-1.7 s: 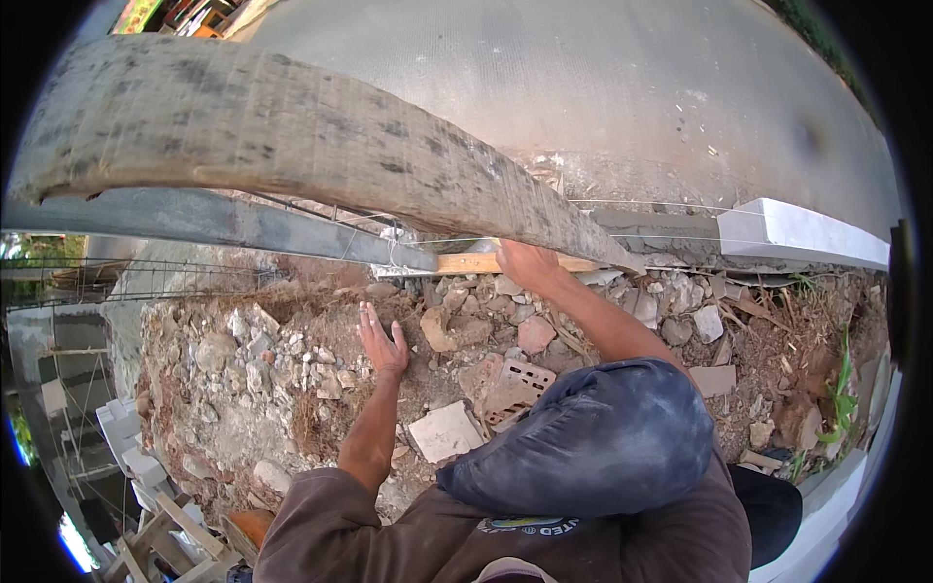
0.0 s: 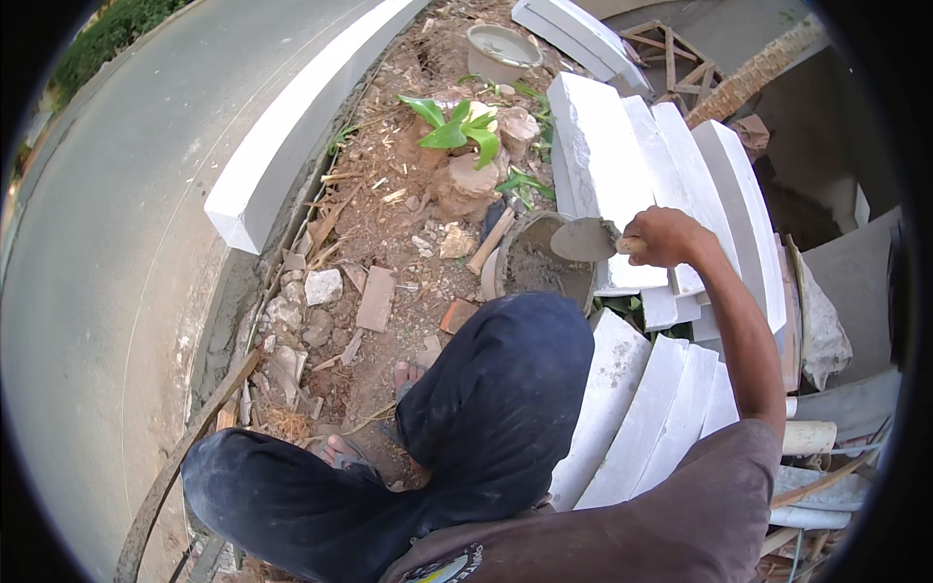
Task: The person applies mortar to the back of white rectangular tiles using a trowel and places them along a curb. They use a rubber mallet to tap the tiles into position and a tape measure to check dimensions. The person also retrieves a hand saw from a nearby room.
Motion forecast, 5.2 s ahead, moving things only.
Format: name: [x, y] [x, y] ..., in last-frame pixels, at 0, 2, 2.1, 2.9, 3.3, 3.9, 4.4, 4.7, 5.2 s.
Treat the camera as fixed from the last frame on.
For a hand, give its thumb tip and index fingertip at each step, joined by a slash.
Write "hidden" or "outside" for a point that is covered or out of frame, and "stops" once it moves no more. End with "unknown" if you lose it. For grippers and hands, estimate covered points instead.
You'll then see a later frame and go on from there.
steel trowel with wooden handle: [598, 240] [408, 266] [374, 279] [195, 442] [184, 420] [200, 443] [200, 447] [205, 401] [212, 390]
right hand: [635, 258]/[635, 245] [486, 272]/[485, 256] [441, 280]/[441, 261] [235, 435]/[209, 429] [227, 419]/[210, 409] [238, 437]/[215, 429] [240, 456]/[219, 439] [235, 423]/[230, 409] [231, 408]/[222, 388]

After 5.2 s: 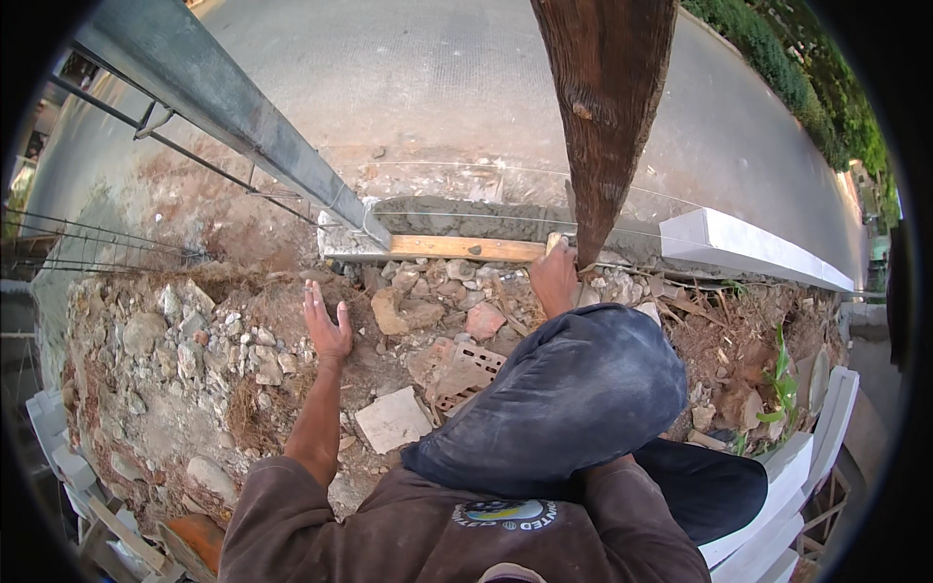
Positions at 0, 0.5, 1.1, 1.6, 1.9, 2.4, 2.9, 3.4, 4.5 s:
steel trowel with wooden handle: [558, 233] [490, 239] [747, 351] [702, 373] [762, 491] [734, 528] outside [323, 564] outside
bucket of dark coarse mortar: hidden hidden [710, 477] [710, 477] [710, 477] [719, 493] outside [314, 514] hidden
cigarette: [309, 294] [308, 296] [419, 288] [601, 278] [719, 273] [756, 257] [846, 337] [815, 446] hidden
left hand: [340, 304]/[314, 281] [340, 302]/[316, 281] [361, 325]/[342, 295] [579, 347]/[569, 293] [715, 334]/[694, 265] [765, 302]/[724, 253] [842, 391]/[823, 331] [829, 468]/[804, 434] unknown
right hand: [546, 255]/[560, 243] [495, 276]/[502, 253] [735, 413]/[752, 389] [673, 395]/[684, 397] [732, 500]/[736, 504] [719, 524]/[711, 530] outside [284, 561]/[283, 560] outside

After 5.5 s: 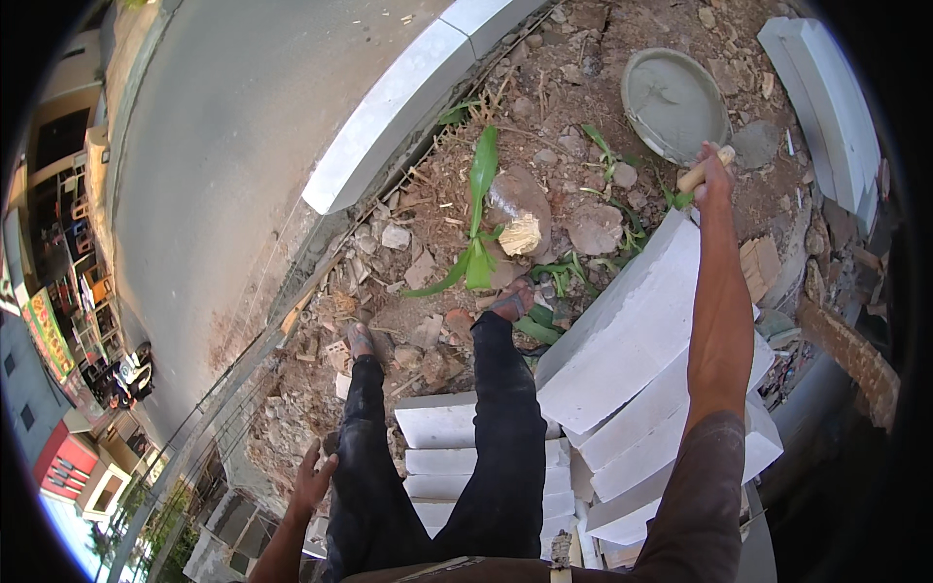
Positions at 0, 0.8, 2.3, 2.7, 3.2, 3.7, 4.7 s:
steel trowel with wooden handle: [736, 152] [737, 401] [534, 355] [529, 391] [548, 329] [512, 385] [512, 357]
bucket of smooth light grey mortar: [675, 105] [535, 328] [486, 360] [477, 364] [488, 354] [469, 382] [455, 373]
cigarette: hidden hidden [309, 568] [308, 419] [298, 409] stops
left hand: [332, 457]/[317, 441] [278, 449]/[279, 447] [253, 539]/[313, 566] [298, 419]/[309, 413] [292, 411]/[300, 404] [300, 414]/[308, 406] [298, 402]/[302, 395]
right hand: [703, 140]/[707, 141] [681, 408]/[680, 407] [507, 390]/[516, 386] [499, 424]/[510, 423] [529, 362]/[540, 364] [480, 411]/[489, 415] [486, 382]/[499, 385]

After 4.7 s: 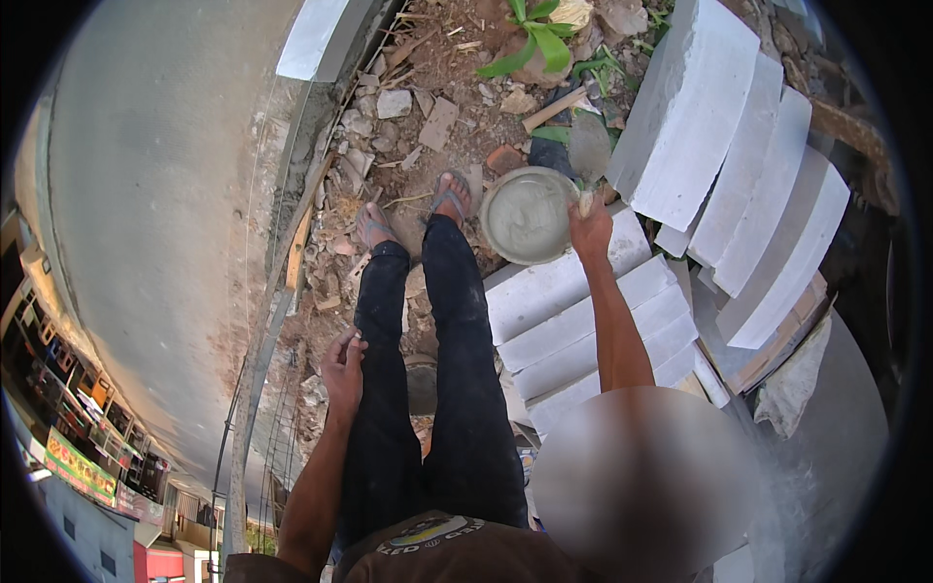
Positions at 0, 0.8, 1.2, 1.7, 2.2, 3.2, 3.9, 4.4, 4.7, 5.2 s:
steel trowel with wooden handle: [589, 160] [519, 248] [512, 243] [534, 241] [412, 136] [346, 72] [378, 73] [324, 63] [456, 70] [540, 342]
cigarette: [359, 340] [353, 333] [354, 323] [374, 303] [392, 299] [380, 265] [390, 260] [388, 266] [392, 296] [339, 327]
left hand: [356, 339]/[355, 330] [358, 339]/[356, 334] [361, 339]/[360, 333] [379, 320]/[379, 312] [395, 306]/[396, 299] [388, 281]/[389, 272] [398, 277]/[398, 267] [396, 281]/[399, 272] [386, 296]/[390, 287] [300, 361]/[336, 320]
right hand: [573, 202]/[587, 200] [525, 277]/[533, 270] [521, 271]/[531, 265] [537, 269]/[545, 270] [430, 158]/[447, 153] [354, 71]/[370, 69] [388, 67]/[407, 68] [324, 52]/[352, 44] [450, 85]/[469, 86] [526, 370]/[529, 371]

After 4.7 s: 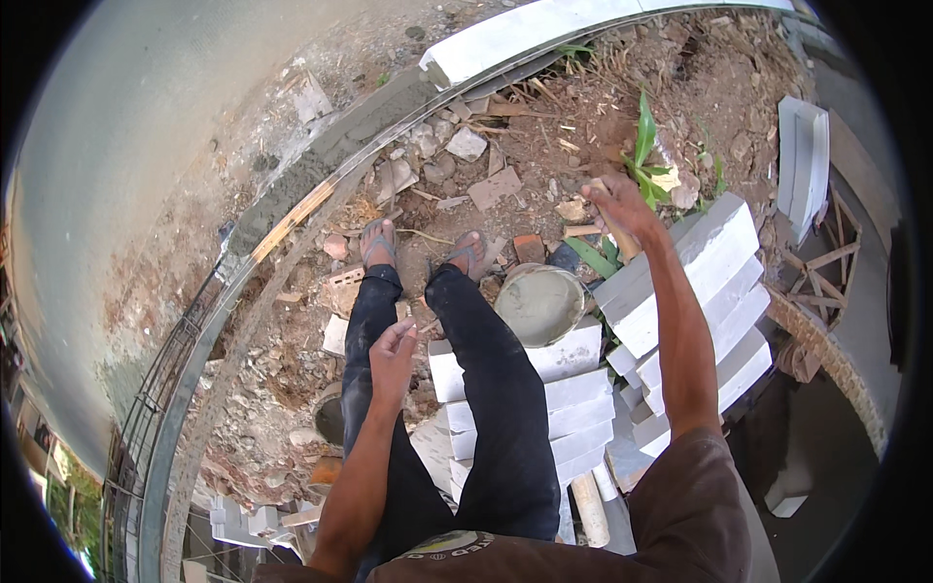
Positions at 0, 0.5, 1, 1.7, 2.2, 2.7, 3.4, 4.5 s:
steel trowel with wooden handle: [595, 182] [510, 414] [468, 431] [499, 452] [578, 461] [663, 454] [664, 454] [662, 473]
long white rectangular block: [725, 382] [725, 382] [725, 382] [725, 382] [725, 382] [725, 382] [697, 420] [698, 451]
cigarette: [417, 331] [477, 367] [631, 550] hidden hidden hidden hidden hidden
left hand: [414, 329]/[414, 320] [449, 396]/[459, 356] [645, 566]/[621, 550] outside [668, 516]/[639, 498] [723, 389]/[724, 368] [708, 408]/[728, 412] [719, 408]/[720, 433]
right hand: [585, 190]/[592, 198] [492, 435]/[491, 436] [447, 449]/[446, 451] [479, 469]/[471, 467] [564, 459]/[558, 460] [663, 442]/[656, 447] [667, 448]/[658, 453] [660, 466]/[656, 478]

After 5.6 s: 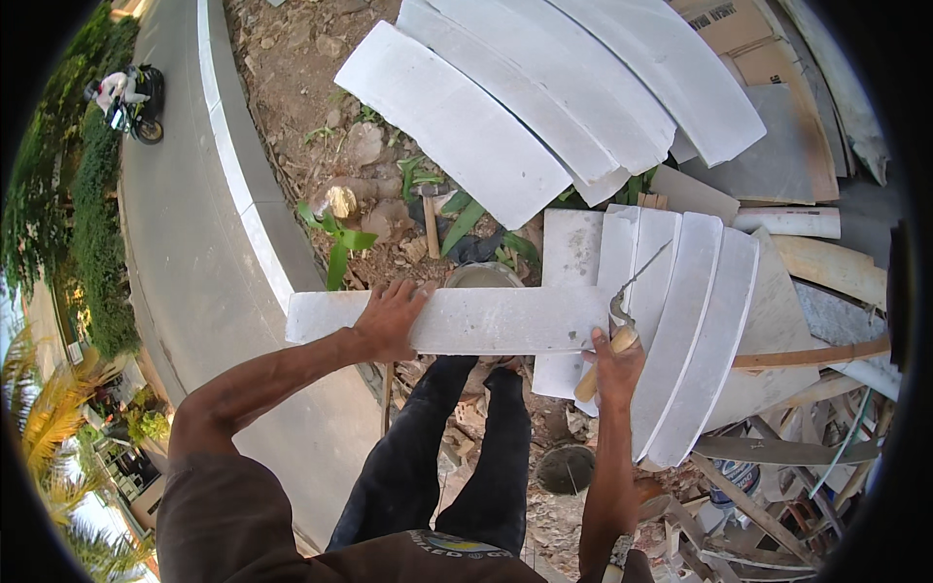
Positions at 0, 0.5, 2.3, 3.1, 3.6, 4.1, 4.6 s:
steel trowel with wooden handle: [624, 302] [619, 303] [498, 356] [497, 346] [619, 287] [588, 280] [510, 254]
long white rectangular block: [455, 321] [441, 286] [467, 241] [463, 235] [469, 232] [466, 231] [461, 232]
left hand: [412, 350]/[433, 280] [426, 297]/[456, 248] [367, 225]/[373, 165] [365, 223]/[346, 174] stops
right hand: [597, 330]/[607, 323] [594, 322]/[602, 322] [492, 368]/[502, 375] [506, 377]/[515, 367] [618, 335]/[626, 317] [574, 331]/[589, 311] [488, 310]/[508, 285]

